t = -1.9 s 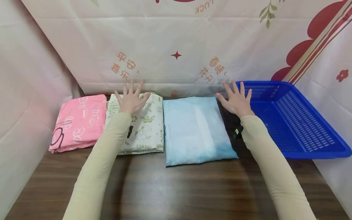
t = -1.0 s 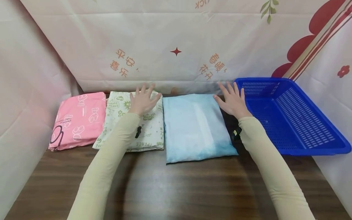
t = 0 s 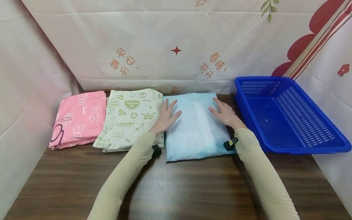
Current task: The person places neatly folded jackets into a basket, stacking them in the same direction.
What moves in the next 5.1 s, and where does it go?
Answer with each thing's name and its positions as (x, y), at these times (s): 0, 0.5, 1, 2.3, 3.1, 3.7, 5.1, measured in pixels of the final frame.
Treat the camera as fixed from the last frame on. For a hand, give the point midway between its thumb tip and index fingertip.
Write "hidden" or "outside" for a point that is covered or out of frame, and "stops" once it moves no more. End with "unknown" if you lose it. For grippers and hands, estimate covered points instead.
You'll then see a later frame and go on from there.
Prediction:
light blue folded jacket: (196, 126) (196, 126) (198, 127) (200, 125) (197, 119) (206, 115) (236, 97)
left hand: (184, 105) (182, 110) (182, 112) (182, 113) (178, 105) (183, 102) (209, 78)
right hand: (217, 102) (219, 107) (221, 112) (224, 114) (225, 106) (237, 102) (273, 84)

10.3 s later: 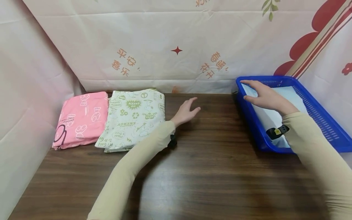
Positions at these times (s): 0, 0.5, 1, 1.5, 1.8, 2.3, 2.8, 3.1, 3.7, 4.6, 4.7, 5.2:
white folded jacket with green print: (135, 119) (135, 119) (135, 119) (135, 119) (135, 119) (135, 119) (135, 119) (136, 119) (143, 124) (151, 129) (152, 129) (154, 125)
left hand: (204, 102) (198, 104) (195, 104) (184, 110) (174, 111) (147, 114) (129, 116) (127, 116) (129, 122) (133, 131) (133, 132) (137, 123)
right hand: (247, 89) (231, 97) (215, 104) (200, 114) (190, 118) (176, 119) (166, 114) (164, 112) (168, 116) (173, 114) (174, 115) (180, 114)

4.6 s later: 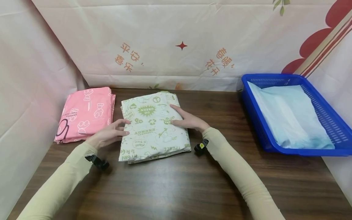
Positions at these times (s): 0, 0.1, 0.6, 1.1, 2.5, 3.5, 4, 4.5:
white folded jacket with green print: (153, 126) (154, 126) (157, 123) (167, 117) (198, 107) (235, 94) (256, 90) (278, 96)
left hand: (135, 128) (136, 129) (140, 120) (149, 112) (178, 98) (211, 84) (231, 82) (251, 90)
right hand: (176, 112) (177, 112) (183, 111) (195, 107) (228, 97) (262, 83) (284, 79) (303, 83)

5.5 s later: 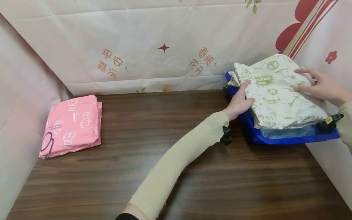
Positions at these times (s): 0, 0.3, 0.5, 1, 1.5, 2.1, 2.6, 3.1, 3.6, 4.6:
white folded jacket with green print: (279, 93) (270, 103) stops
left hand: (258, 89) (253, 93) (243, 95) (212, 100) (195, 100) (175, 101) (160, 105) (143, 112) (105, 109) (64, 124)
right hand: (300, 78) (302, 83) (296, 83) (264, 83) (237, 85) (215, 95) (201, 106) (191, 112) (184, 115) (158, 120)

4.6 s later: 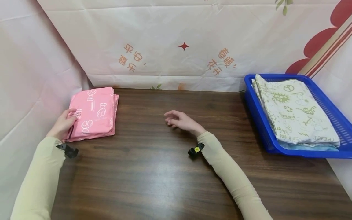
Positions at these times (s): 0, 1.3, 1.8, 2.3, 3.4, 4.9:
pink folded jacket: (92, 114) (103, 118) (106, 121) (112, 124) (148, 122) (188, 109)
left hand: (84, 113) (94, 118) (95, 120) (98, 123) (132, 118) (169, 104)
right hand: (172, 118) (130, 118) (127, 117) (135, 117) (170, 116) (215, 104)

